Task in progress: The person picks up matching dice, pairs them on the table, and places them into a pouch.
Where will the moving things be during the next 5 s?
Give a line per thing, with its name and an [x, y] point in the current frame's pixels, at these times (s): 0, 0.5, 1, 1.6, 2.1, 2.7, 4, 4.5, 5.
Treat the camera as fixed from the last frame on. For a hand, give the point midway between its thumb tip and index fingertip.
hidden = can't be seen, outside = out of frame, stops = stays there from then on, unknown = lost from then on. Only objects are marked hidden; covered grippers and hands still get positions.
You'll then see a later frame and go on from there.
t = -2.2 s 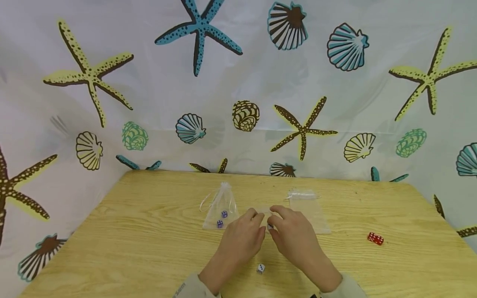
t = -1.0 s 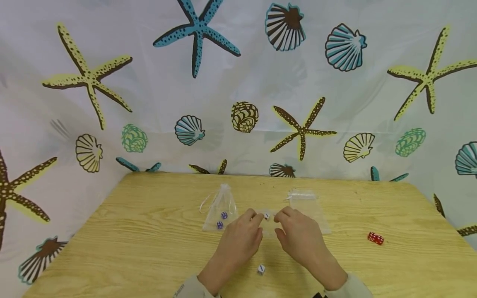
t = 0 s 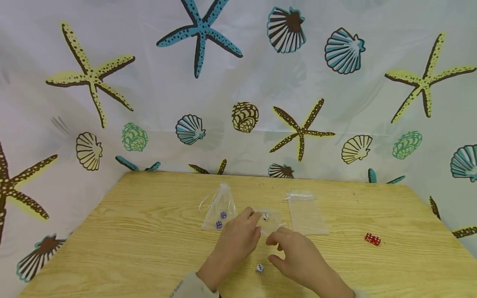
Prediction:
white die: [259, 268] [259, 268] [260, 270] [270, 248] [271, 226] [273, 225] hidden hidden hidden
left hand: [246, 214] [247, 214] [247, 213] [246, 214] [247, 215] [248, 215] [240, 208] [232, 206] [228, 204]
right hand: [253, 242] [245, 255] [244, 259] [254, 240] [255, 220] [257, 217] [270, 208] [275, 211] [282, 208]

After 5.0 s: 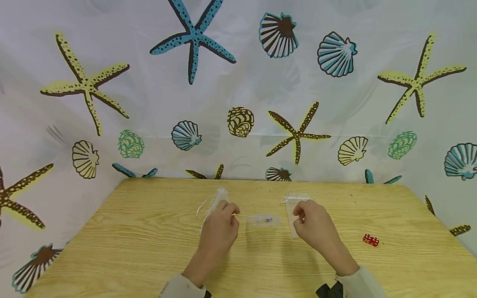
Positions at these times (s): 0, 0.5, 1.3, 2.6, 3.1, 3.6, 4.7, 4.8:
white die: [268, 220] [266, 229] [262, 243] [262, 235] [262, 235] [262, 235] hidden hidden
sheer white drawstring pouch: [263, 221] [264, 220] [263, 227] [262, 213] stops
left hand: [225, 209] [219, 207] [212, 198] [244, 221] [245, 213] [273, 203] [278, 222] [278, 222]
right hand: [279, 211] [285, 210] [287, 198] [249, 219] [265, 213] [317, 214] [349, 232] [350, 233]

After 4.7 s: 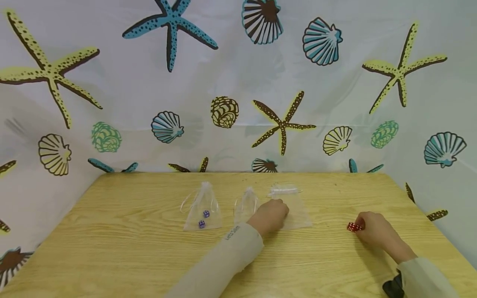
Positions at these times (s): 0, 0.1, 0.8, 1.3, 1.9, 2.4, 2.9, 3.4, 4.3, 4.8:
red die with white dots: [358, 228] [359, 227] [327, 236] [289, 258] [255, 283] stops
red die with white dots: [351, 226] [351, 226] [351, 226] [351, 226] [351, 226] [351, 226] hidden hidden [350, 225] [315, 236]
right hand: [333, 221] [334, 222] [303, 230] [271, 250] [239, 272] [258, 256] [303, 221] [320, 214] [322, 221] [291, 231]

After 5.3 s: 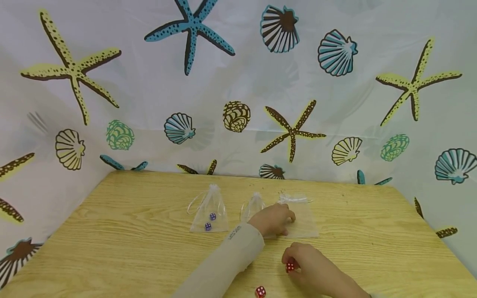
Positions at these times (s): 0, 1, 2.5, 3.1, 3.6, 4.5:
sheer white drawstring pouch: [301, 218] [303, 222] [283, 223] [268, 227] [270, 228] [263, 231]
red die with white dots: [291, 267] [275, 287] stops
left hand: [273, 220] [273, 220] [256, 220] [241, 228] [244, 220] [235, 207]
right hand: [270, 258] [255, 275] [280, 214] [259, 205] [263, 203] [259, 204]

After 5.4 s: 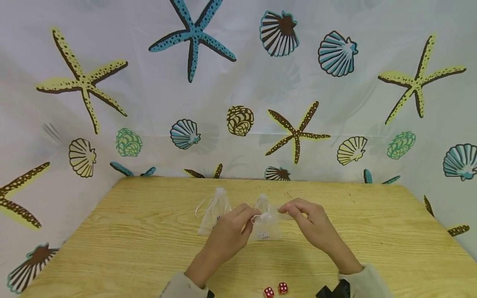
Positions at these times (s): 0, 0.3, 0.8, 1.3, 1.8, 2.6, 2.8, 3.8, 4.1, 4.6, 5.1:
red die with white dots: [283, 288] [283, 288] [283, 288] [283, 288] [283, 288] [283, 286] [281, 271] hidden hidden hidden hidden
left hand: [244, 210] [239, 200] [249, 211] [245, 211] [247, 213] [249, 214] stops
right hand: [266, 203] [263, 205] [257, 209] [254, 215] [263, 240] [265, 275] [265, 262] [261, 217] [262, 216] [263, 219] [255, 252]

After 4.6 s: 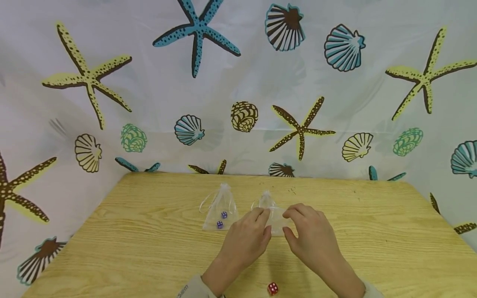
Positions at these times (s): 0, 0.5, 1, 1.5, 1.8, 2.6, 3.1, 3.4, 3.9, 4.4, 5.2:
red die with white dots: [273, 288] [273, 288] [273, 286] [273, 287] [275, 280] [282, 223] [280, 222] [283, 223] [273, 220] stops
left hand: [254, 212] [254, 212] [254, 212] [255, 212] [254, 213] [255, 214] [255, 214] [255, 214] [255, 215] [252, 213] [244, 205]
right hand: [268, 216] [259, 248] [252, 273] [254, 278] [255, 270] [264, 218] [263, 216] [265, 217] [266, 219] [268, 217] [277, 208]

